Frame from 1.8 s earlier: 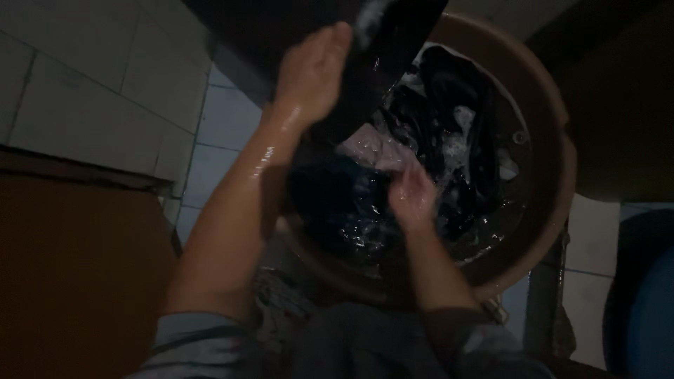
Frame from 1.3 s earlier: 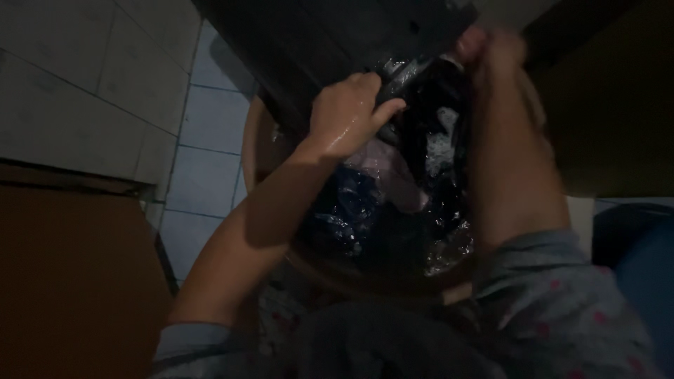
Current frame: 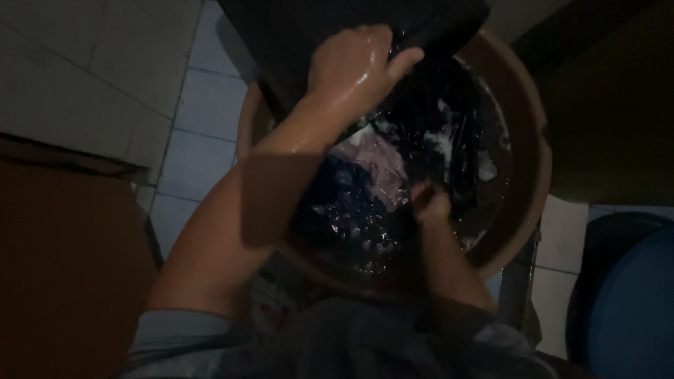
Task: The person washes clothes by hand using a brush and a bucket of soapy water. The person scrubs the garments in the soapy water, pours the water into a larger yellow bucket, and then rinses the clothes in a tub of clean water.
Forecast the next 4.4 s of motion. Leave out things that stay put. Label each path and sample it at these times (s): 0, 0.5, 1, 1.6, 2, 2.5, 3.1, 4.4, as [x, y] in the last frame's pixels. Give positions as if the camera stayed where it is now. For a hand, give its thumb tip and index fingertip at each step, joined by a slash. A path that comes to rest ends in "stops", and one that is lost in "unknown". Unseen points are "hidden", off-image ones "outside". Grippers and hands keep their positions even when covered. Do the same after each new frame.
black plastic bucket: [342, 42] [341, 43] [337, 51] [336, 56] [338, 55] [333, 52] [336, 49] [334, 66]
left hand: [422, 56]/[378, 60] [425, 48]/[377, 51] [422, 33]/[377, 40] [410, 28]/[370, 41] [418, 33]/[378, 39] [420, 45]/[377, 58] [424, 50]/[380, 62] [435, 59]/[398, 62]
right hand: [438, 181]/[428, 182] [493, 21]/[479, 19] [439, 164]/[436, 165] [401, 162]/[392, 155] [395, 131]/[385, 120] [419, 188]/[411, 186] [400, 149]/[391, 143] [430, 100]/[420, 102]

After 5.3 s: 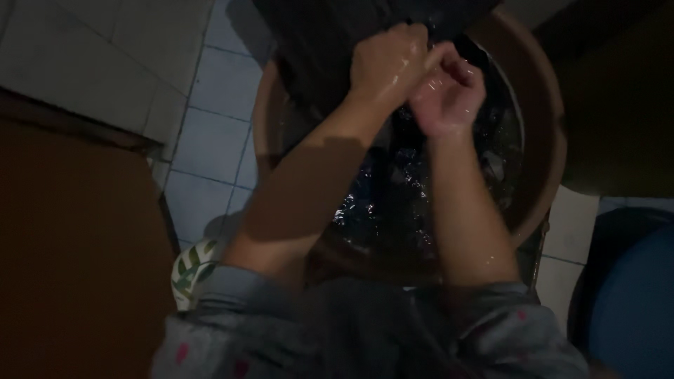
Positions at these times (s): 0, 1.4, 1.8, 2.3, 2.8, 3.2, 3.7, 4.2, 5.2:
black plastic bucket: [353, 42] outside outside [189, 8] stops
pale pink garment: [391, 137] [391, 137] [391, 137] [347, 100] [380, 147] [414, 107] [395, 133] [389, 151] [393, 117]
left hand: [446, 47]/[412, 41] outside outside [371, 132]/[365, 114] [368, 159]/[368, 140] [394, 133]/[406, 115] [391, 141]/[386, 139] [377, 164]/[374, 157] [384, 149]/[379, 129]
right hand: [461, 61]/[445, 56] [362, 183]/[374, 146] [357, 191]/[361, 148] [373, 163]/[378, 152] [392, 167]/[398, 149] [404, 151]/[407, 127] [409, 145]/[408, 131] [396, 157]/[396, 150] [400, 143]/[413, 121]

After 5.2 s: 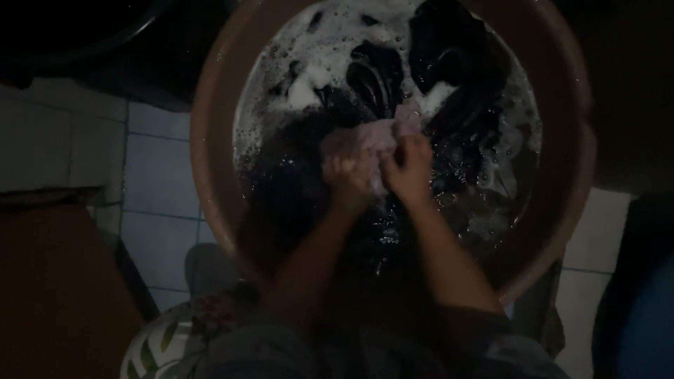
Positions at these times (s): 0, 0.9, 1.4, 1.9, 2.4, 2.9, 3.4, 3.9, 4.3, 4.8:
pale pink garment: [374, 145] [412, 162] [377, 171] [390, 168] [481, 101] [417, 183] [354, 206] [391, 215] [379, 194] [343, 235]
left hand: [369, 166]/[361, 144] [343, 204]/[362, 185] [377, 189]/[379, 152] [404, 193]/[404, 144] [386, 169]/[384, 149] [414, 218]/[442, 167] [304, 185]/[338, 160] [399, 220]/[401, 201] [347, 148]/[374, 153] [392, 212]/[391, 209]
right hand: [386, 158]/[400, 132] [426, 168]/[465, 132] [380, 182]/[391, 158] [380, 173]/[381, 163] [570, 134]/[603, 118] [427, 170]/[394, 172] [386, 192]/[370, 177] [440, 196]/[383, 175] [424, 169]/[414, 152] [311, 275]/[313, 268]

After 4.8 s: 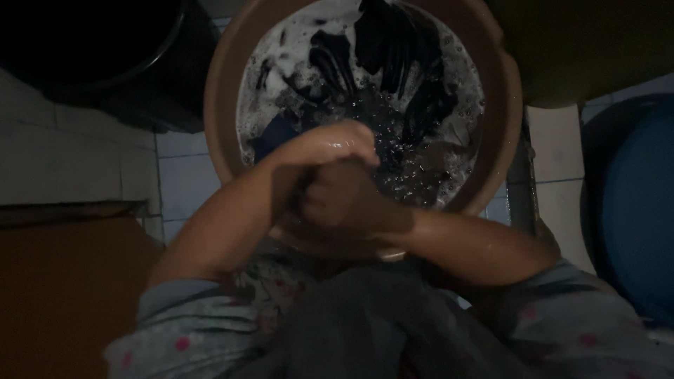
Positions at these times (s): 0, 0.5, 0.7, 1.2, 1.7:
pale pink garment: [332, 171] [341, 209] [344, 206] [167, 8] hidden
left hand: [371, 155]/[371, 155] [362, 201]/[361, 196] [362, 195]/[363, 192] [222, 111]/[211, 100] [272, 122]/[266, 94]
right hand: [313, 207]/[314, 201] [306, 227]/[298, 215] [306, 224]/[296, 209] [428, 152]/[435, 135] [399, 185]/[396, 165]

